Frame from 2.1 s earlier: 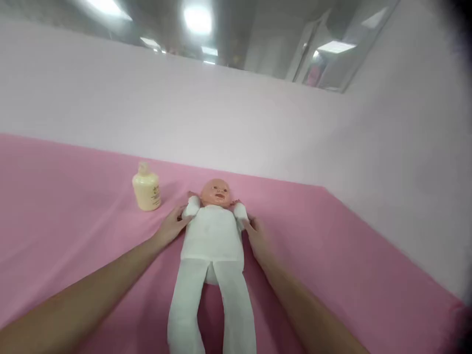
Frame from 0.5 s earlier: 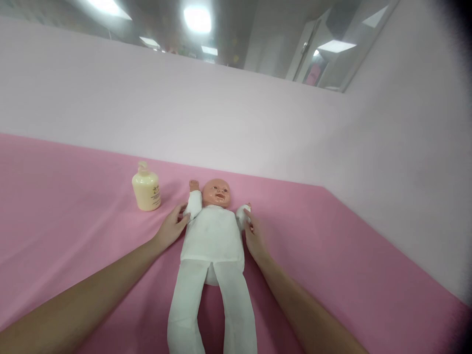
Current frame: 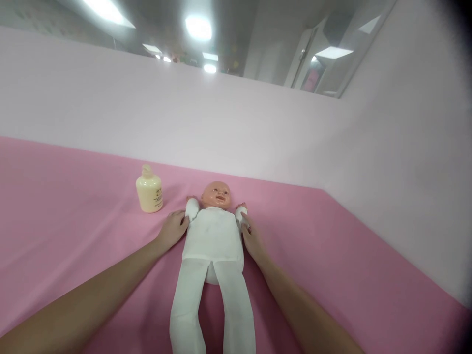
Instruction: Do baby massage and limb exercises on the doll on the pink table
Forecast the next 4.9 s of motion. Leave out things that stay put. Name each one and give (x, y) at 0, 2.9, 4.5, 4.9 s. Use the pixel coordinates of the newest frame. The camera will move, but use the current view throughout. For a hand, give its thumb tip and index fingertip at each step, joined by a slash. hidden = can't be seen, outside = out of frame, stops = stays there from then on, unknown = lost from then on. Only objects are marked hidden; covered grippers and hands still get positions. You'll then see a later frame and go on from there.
baby doll in white clothes: (213, 242) (194, 261) (208, 251) (212, 247)
right hand: (241, 224)/(240, 213) outside/(226, 320) (247, 321)/(229, 324) (256, 304)/(225, 317)

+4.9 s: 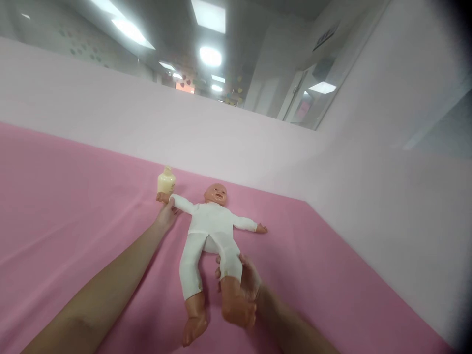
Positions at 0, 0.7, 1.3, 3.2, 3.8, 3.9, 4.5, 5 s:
left hand: (173, 196)/(175, 194) (179, 201)/(175, 194) (195, 211)/(198, 203) (194, 208)/(193, 206) (198, 211)/(198, 206) (199, 214)/(202, 207) (197, 218)/(204, 208) (201, 221)/(205, 208)

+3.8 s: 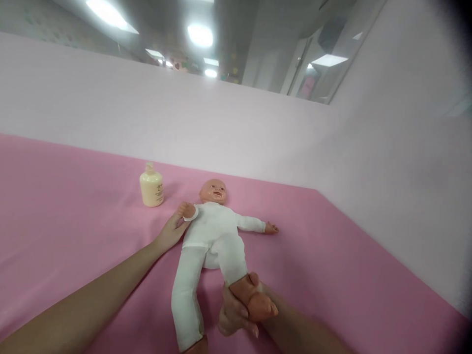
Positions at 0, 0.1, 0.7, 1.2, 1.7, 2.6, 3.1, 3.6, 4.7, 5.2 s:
left hand: (191, 216)/(192, 209) (193, 220)/(196, 210) (191, 224)/(199, 211) (195, 229)/(200, 212) (194, 228)/(200, 213) (193, 226)/(200, 213) (194, 228)/(200, 212) (194, 228)/(200, 212) (173, 206)/(175, 202) (176, 207)/(173, 199)
right hand: (241, 277)/(236, 313) (240, 260)/(233, 298) (228, 247)/(222, 277) (227, 248)/(219, 279) (228, 247)/(220, 277) (230, 247)/(218, 275) (231, 245)/(218, 277) (230, 245)/(215, 278) unknown

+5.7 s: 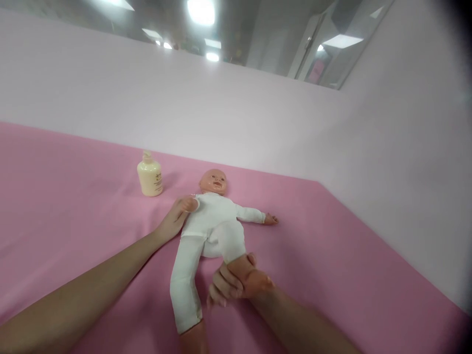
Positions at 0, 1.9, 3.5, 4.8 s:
left hand: (189, 208)/(194, 199) (184, 204)/(186, 198) (180, 199)/(181, 197) (177, 198)/(184, 200)

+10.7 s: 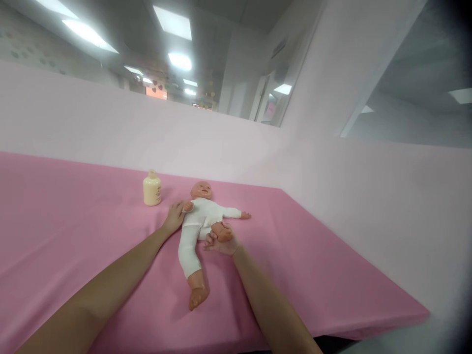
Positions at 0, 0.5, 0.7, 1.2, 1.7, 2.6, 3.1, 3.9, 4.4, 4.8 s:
left hand: (185, 208)/(190, 202) (186, 208)/(190, 203) (186, 208)/(190, 203) (186, 209)/(190, 203) (186, 209)/(190, 203) (187, 213)/(196, 205) (191, 211)/(193, 201) (191, 211)/(196, 207) (182, 204)/(176, 197) (181, 204)/(179, 200)
right hand: (223, 217)/(216, 236) (223, 219)/(217, 235) (222, 219)/(216, 236) (223, 220)/(216, 237) (223, 221)/(217, 238) (224, 222)/(219, 241) (228, 226)/(222, 244) (215, 223)/(209, 239) (227, 259)/(215, 278) (233, 277)/(218, 283)

